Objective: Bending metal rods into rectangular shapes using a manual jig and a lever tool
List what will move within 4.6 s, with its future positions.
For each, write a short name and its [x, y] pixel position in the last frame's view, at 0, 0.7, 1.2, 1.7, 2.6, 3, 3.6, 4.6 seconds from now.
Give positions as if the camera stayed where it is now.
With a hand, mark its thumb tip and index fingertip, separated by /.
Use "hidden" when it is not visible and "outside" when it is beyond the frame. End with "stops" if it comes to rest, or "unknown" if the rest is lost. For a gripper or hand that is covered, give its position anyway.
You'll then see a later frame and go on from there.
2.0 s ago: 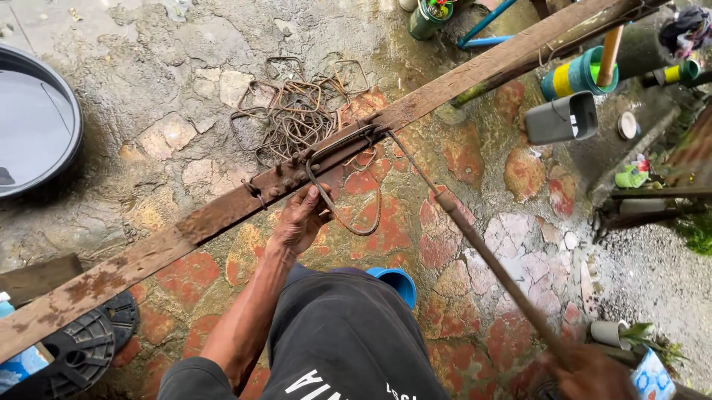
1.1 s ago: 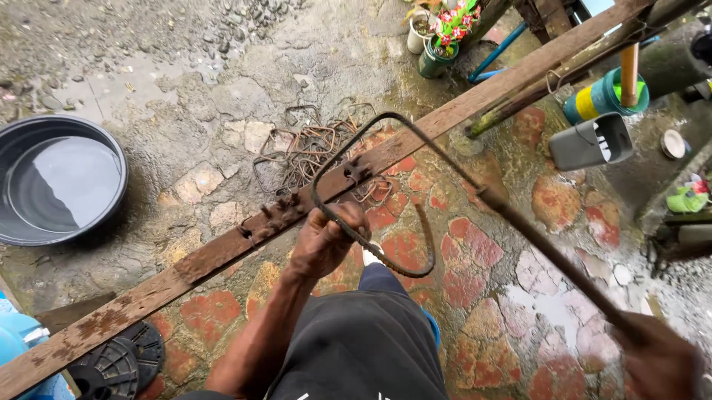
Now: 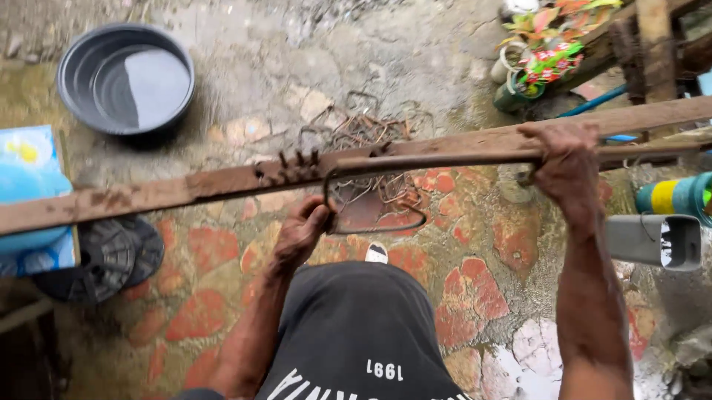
bent rectangular metal rod: [373, 200] [356, 206] [354, 206] [357, 203] [349, 204] stops
long metal lever pipe: [489, 158] [532, 131] [541, 119] [520, 134] [509, 133] [506, 128] stops
left hand: [324, 209]/[333, 216] [313, 222]/[324, 222] [310, 217]/[319, 219] [313, 210]/[323, 215] [308, 208]/[318, 216] [310, 206]/[318, 214] [312, 207]/[323, 214] [308, 209]/[318, 217]
right hand: [528, 170]/[518, 133] [548, 140]/[529, 112] [549, 130]/[535, 97] [520, 147]/[519, 111] [599, 135]/[624, 131] [599, 130]/[616, 128] [603, 133]/[617, 133] [594, 131]/[618, 127]

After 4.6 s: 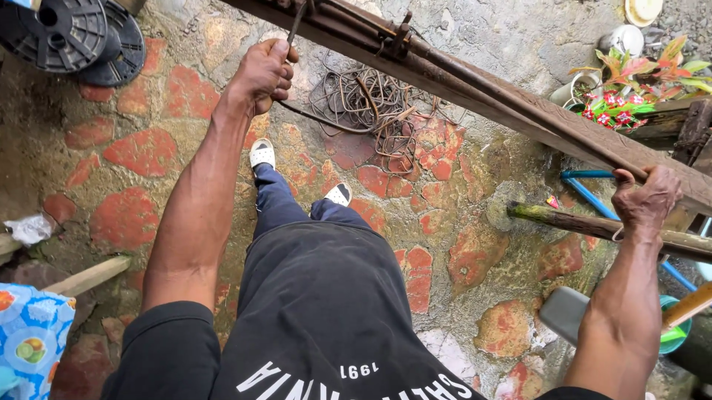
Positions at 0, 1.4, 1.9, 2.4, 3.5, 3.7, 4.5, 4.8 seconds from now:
bent rectangular metal rod: [330, 76] [324, 77] [334, 64] [316, 63] [333, 76] [340, 71] [325, 64] [328, 59]
long metal lever pipe: [536, 113] [533, 112] [525, 158] [517, 203] [325, 209] [347, 193] [338, 179] [338, 179]
left hand: [285, 43]/[291, 58] [282, 39]/[287, 56] [283, 31]/[287, 50] [265, 17]/[270, 35] [294, 52]/[302, 63] [292, 51]/[298, 63] [280, 44]/[282, 59] [270, 32]/[278, 48]
right hand: [618, 163]/[644, 171] [610, 169]/[630, 185] unknown

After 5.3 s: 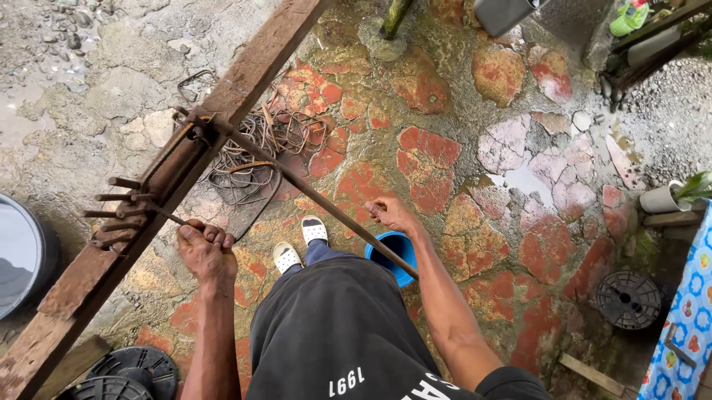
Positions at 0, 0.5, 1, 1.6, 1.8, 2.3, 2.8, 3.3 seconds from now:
bent rectangular metal rod: [209, 178] [212, 182] [220, 178] [222, 174] [225, 179] [206, 180] [211, 181] [215, 180]
long metal lever pipe: [317, 198] [309, 192] [311, 186] [310, 194] [310, 194] [310, 194] [298, 179] [302, 175]
left hand: [180, 226]/[196, 224] [182, 227]/[198, 224] [185, 216]/[199, 220] [177, 218]/[187, 219] [192, 217]/[194, 216] [193, 221]/[189, 220] [187, 216]/[195, 217] [186, 218]/[199, 214]
right hand: [364, 204]/[367, 210] [329, 205]/[329, 208] [349, 223]/[354, 216] [472, 302]/[469, 302] [471, 304]/[466, 304] [426, 253]/[413, 227] [361, 234]/[354, 224] [364, 232]/[359, 222]

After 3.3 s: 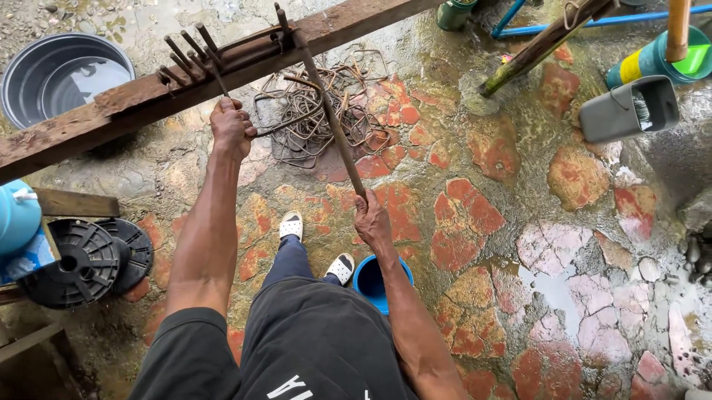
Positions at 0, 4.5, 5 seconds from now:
long metal lever pipe: [336, 131] [360, 292] [375, 268]
right hand: [357, 195]/[360, 190] [352, 306]/[329, 325] [364, 290]/[347, 311]

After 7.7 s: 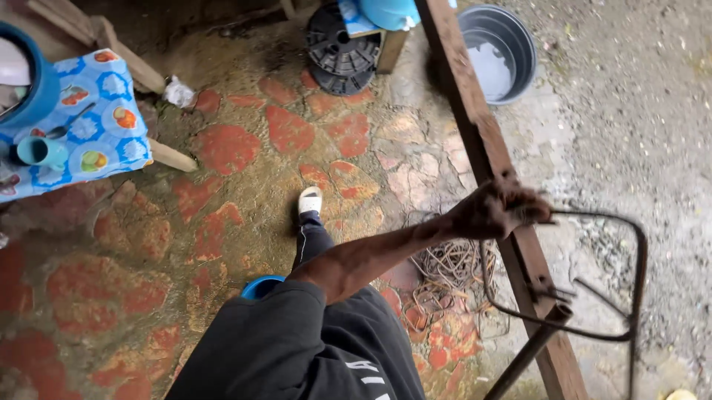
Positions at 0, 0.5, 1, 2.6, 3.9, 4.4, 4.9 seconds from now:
bent rectangular metal rod: [565, 276] [265, 109] [169, 121] outside [283, 99] [379, 196] [512, 255]
long metal lever pipe: hidden hidden [357, 107] outside [175, 187] [185, 225] [197, 271]
left hand: [547, 210]/[546, 218] [259, 115]/[265, 123] [164, 127]/[164, 139] outside [269, 82]/[268, 81] [396, 169]/[377, 164] [513, 204]/[496, 205]

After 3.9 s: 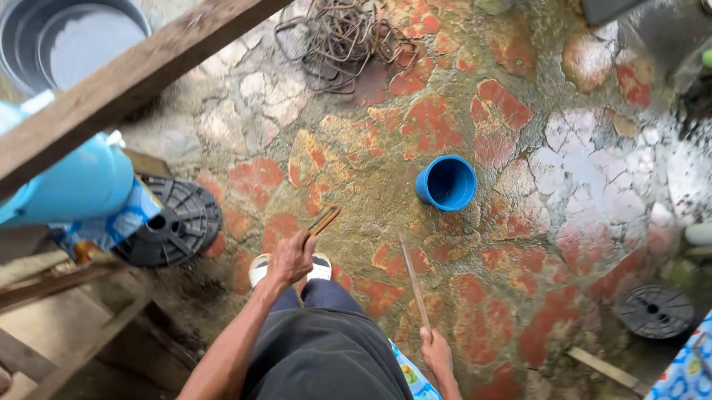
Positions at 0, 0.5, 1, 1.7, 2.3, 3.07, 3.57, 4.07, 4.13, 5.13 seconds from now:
bent rectangular metal rod: [323, 220] [430, 57] outside outside outside outside outside outside outside outside
long metal lever pipe: [417, 291] [451, 262] [490, 228] [531, 27] outside outside outside outside outside outside
left hand: [315, 239]/[310, 244] [395, 50]/[395, 73] outside outside outside outside outside outside outside outside

